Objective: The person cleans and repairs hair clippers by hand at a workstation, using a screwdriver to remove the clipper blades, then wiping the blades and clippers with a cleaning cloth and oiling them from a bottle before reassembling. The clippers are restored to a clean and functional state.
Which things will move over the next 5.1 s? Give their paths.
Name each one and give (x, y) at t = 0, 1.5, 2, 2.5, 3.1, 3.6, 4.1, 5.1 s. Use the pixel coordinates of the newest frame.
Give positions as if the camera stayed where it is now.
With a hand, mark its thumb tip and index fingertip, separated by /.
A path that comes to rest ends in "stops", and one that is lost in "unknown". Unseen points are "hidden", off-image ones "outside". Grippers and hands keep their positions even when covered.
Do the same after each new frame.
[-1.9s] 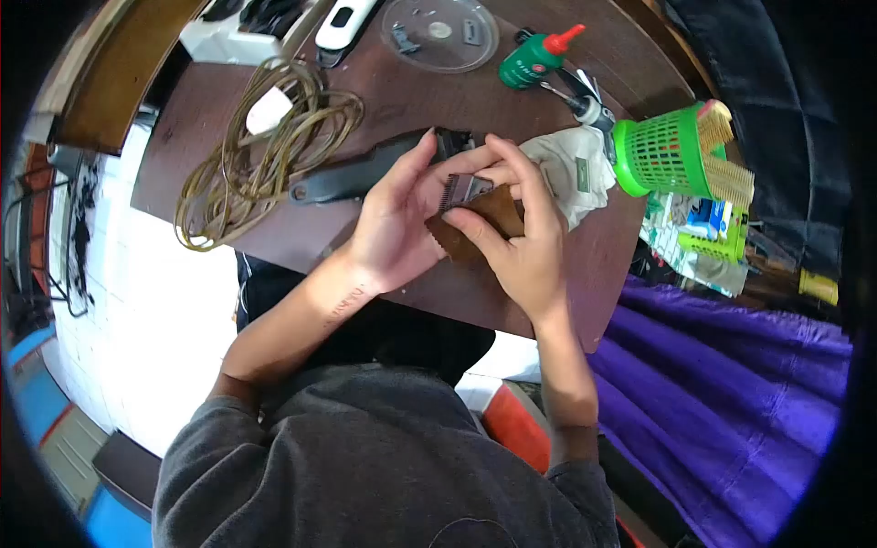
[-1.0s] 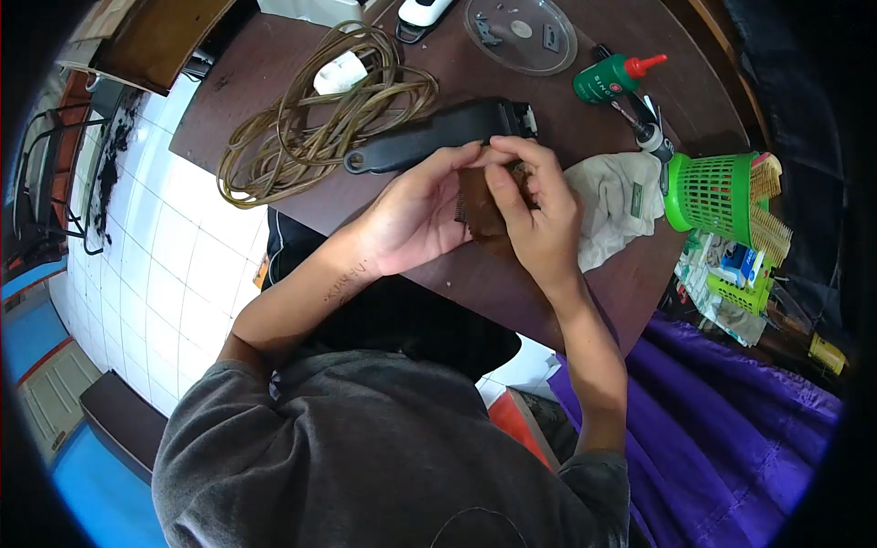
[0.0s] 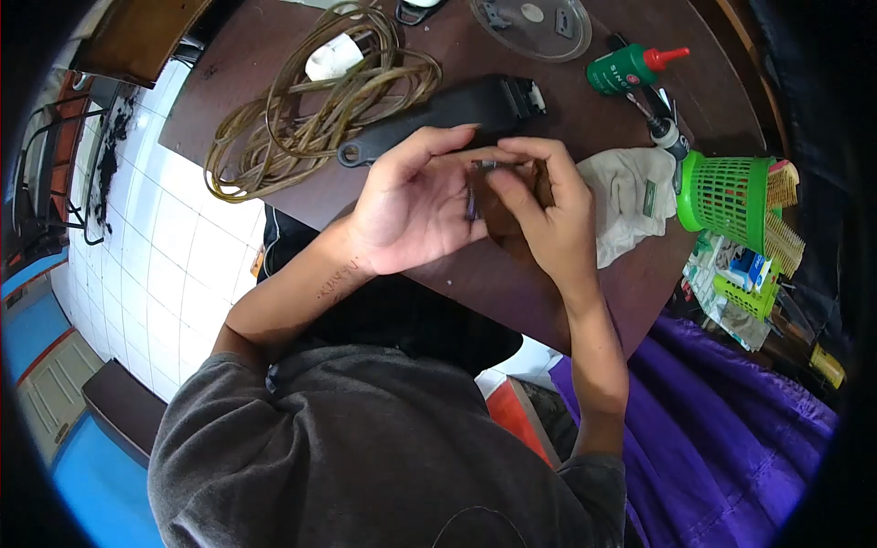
brown cleaning cloth: (504, 208) (508, 225) (498, 211) (495, 183) (493, 207) (582, 210) (470, 255) (510, 239)
large metal clipper blade: (477, 185) (493, 184) (470, 211) (470, 218) (449, 228) (430, 238) (430, 252) (444, 150)
left hand: (455, 117)/(533, 156) (432, 107)/(534, 159) (430, 107)/(528, 153) (443, 111)/(533, 162) (467, 134)/(530, 163) (453, 141)/(462, 203) (429, 110)/(540, 126) (422, 4)/(518, 32)
right hand: (490, 174)/(507, 144) (484, 196)/(501, 153) (505, 178)/(509, 146) (492, 188)/(506, 144) (495, 193)/(495, 159) (615, 171)/(581, 143) (448, 248)/(456, 214) (641, 213)/(664, 194)

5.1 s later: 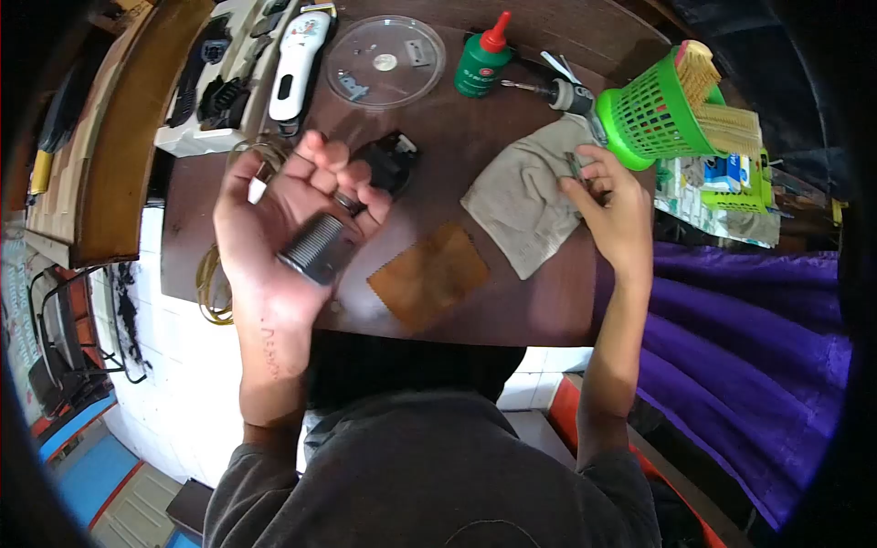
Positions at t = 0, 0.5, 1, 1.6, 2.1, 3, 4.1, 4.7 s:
brown cleaning cloth: (428, 277) (428, 277) (428, 277) (428, 277) (428, 277) (428, 277) (469, 295) (476, 271)
large metal clipper blade: (319, 248) hidden hidden hidden (530, 222) stops
small metal cutter blade: (577, 167) (446, 116) (432, 181) (563, 180) stops
grey plastic blade guide: (352, 86) (352, 86) (352, 86) (352, 86) (352, 86) (377, 146) hidden (451, 234)
black corded hair clipper: (381, 167) (388, 175) (361, 233) (340, 239) stops
left hand: (260, 148)/(320, 134) (393, 203)/(370, 134) (381, 260)/(376, 190) (488, 109)/(515, 138) (547, 139)/(533, 95) (339, 153)/(353, 142) (459, 313)/(462, 260) (458, 259)/(449, 218)
right hand: (567, 185)/(583, 154) (471, 121)/(454, 109) (435, 185)/(431, 154) (574, 177)/(569, 146) (552, 232)/(564, 215) (450, 271)/(466, 241) (474, 265)/(505, 201) (469, 281)/(479, 237)

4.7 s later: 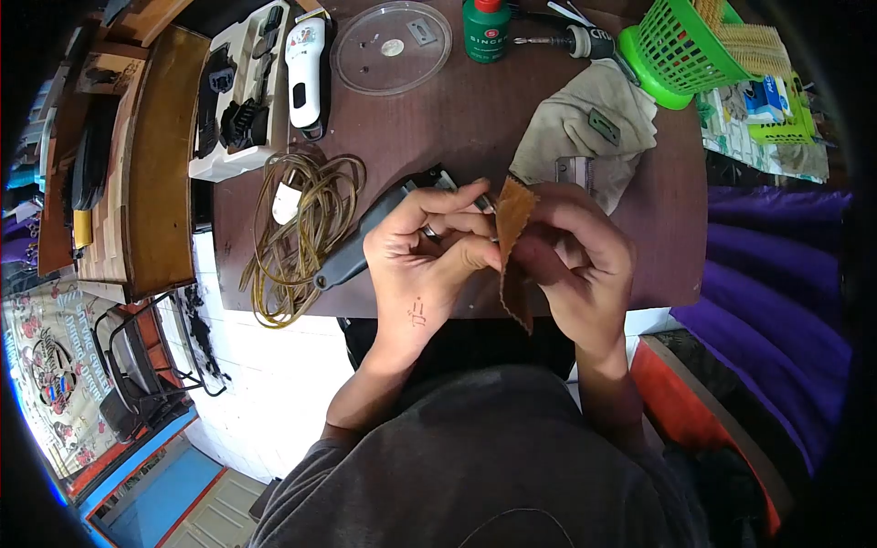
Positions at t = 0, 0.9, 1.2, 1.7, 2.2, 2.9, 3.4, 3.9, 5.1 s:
brown cleaning cloth: (514, 240) (536, 205) (529, 204) (527, 208) (545, 240) (584, 266) (542, 212) (546, 237) (557, 227)
grey plastic blade guide: (485, 205) (533, 234) (532, 228) (531, 231) (534, 282) (503, 219) (521, 252) hidden hidden
left hand: (495, 231)/(479, 189) (532, 261)/(518, 214) (535, 251)/(522, 208) (536, 256)/(512, 203) (527, 301)/(509, 192) (494, 263)/(463, 166) (517, 262)/(501, 191) (516, 257)/(504, 215) (514, 234)/(525, 217)
right hand: (507, 252)/(510, 203) (543, 207)/(541, 178) (550, 205)/(544, 174) (546, 208)/(542, 183) (532, 250)/(532, 189) (619, 263)/(605, 230) (524, 242)/(530, 185) (526, 260)/(519, 205) (535, 230)/(527, 208)

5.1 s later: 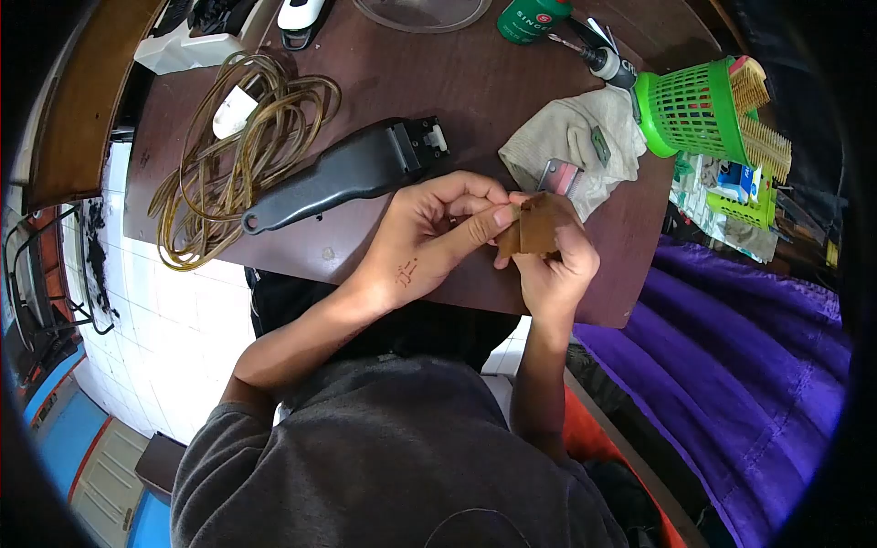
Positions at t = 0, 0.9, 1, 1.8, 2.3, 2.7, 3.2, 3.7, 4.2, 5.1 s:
brown cleaning cloth: (534, 226) (530, 217) (530, 214) (537, 222) (533, 232) (515, 259) (537, 236) (540, 243) (551, 238) (544, 235)
left hand: (504, 221)/(516, 207) (504, 226)/(516, 209) (501, 220)/(512, 201) (513, 224)/(521, 216) (510, 224)/(510, 213) (510, 228)/(502, 218) (517, 249)/(494, 190) (516, 261)/(493, 189) (519, 263)/(499, 187) (513, 250)/(484, 166)
right hand: (511, 222)/(514, 198) (515, 227)/(520, 203) (513, 227)/(515, 207) (527, 215)/(518, 201) (518, 229)/(514, 198) (514, 224)/(532, 200) (495, 228)/(534, 191) (501, 238)/(531, 211) (514, 224)/(548, 206) (518, 221)/(526, 194)

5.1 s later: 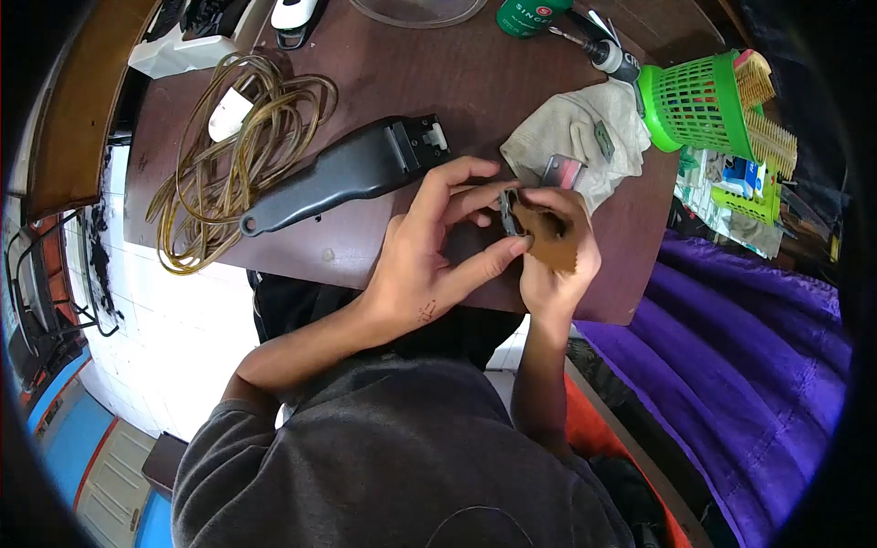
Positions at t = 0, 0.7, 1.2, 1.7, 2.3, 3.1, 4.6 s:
brown cleaning cloth: (548, 233) (545, 233) (553, 227) (540, 233) (524, 255) (540, 231) (521, 214)
grey plastic blade guide: (508, 214) (512, 230) (517, 240) (517, 227) (516, 211) (520, 228) (505, 200)
left hand: (516, 249)/(485, 163) (515, 265)/(506, 193) (515, 269)/(502, 196) (511, 273)/(501, 197) (506, 266)/(488, 187) (517, 281)/(504, 201) (511, 244)/(485, 180)
right hand: (521, 218)/(529, 192) (519, 241)/(529, 209) (514, 233)/(530, 209) (522, 226)/(531, 204) (536, 250)/(522, 228) (527, 230)/(533, 228) (510, 241)/(520, 227)

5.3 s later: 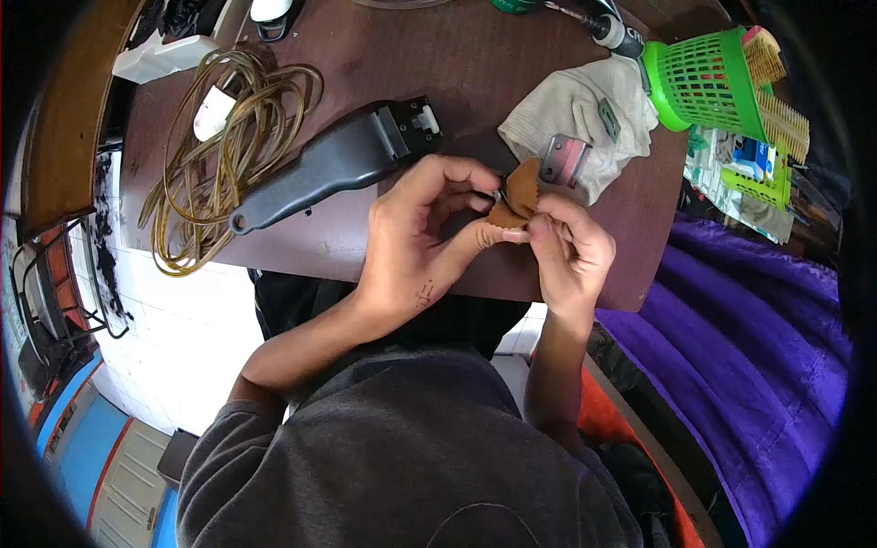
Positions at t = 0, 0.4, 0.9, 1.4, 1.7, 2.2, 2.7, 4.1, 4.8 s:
brown cleaning cloth: (517, 196) (509, 216) (488, 208) (488, 209) (492, 212) (487, 215) (489, 193) (507, 186) (509, 184)
grey plastic blade guide: (496, 196) (501, 188) (508, 177) (503, 176) (500, 177) (491, 177) (500, 170) (495, 202) (497, 206)
left hand: (506, 230)/(488, 181) (503, 230)/(506, 197) (477, 214)/(481, 206) (479, 214)/(466, 224) (490, 220)/(509, 192) (485, 210)/(500, 193) (508, 231)/(489, 144) (504, 244)/(474, 164) (487, 206)/(481, 165)
right hand: (520, 222)/(528, 206) (513, 234)/(512, 211) (506, 224)/(517, 206) (501, 222)/(514, 208) (501, 222)/(517, 211) (502, 220)/(519, 208) (509, 216)/(522, 202) (511, 223)/(513, 210) (502, 229)/(518, 179)

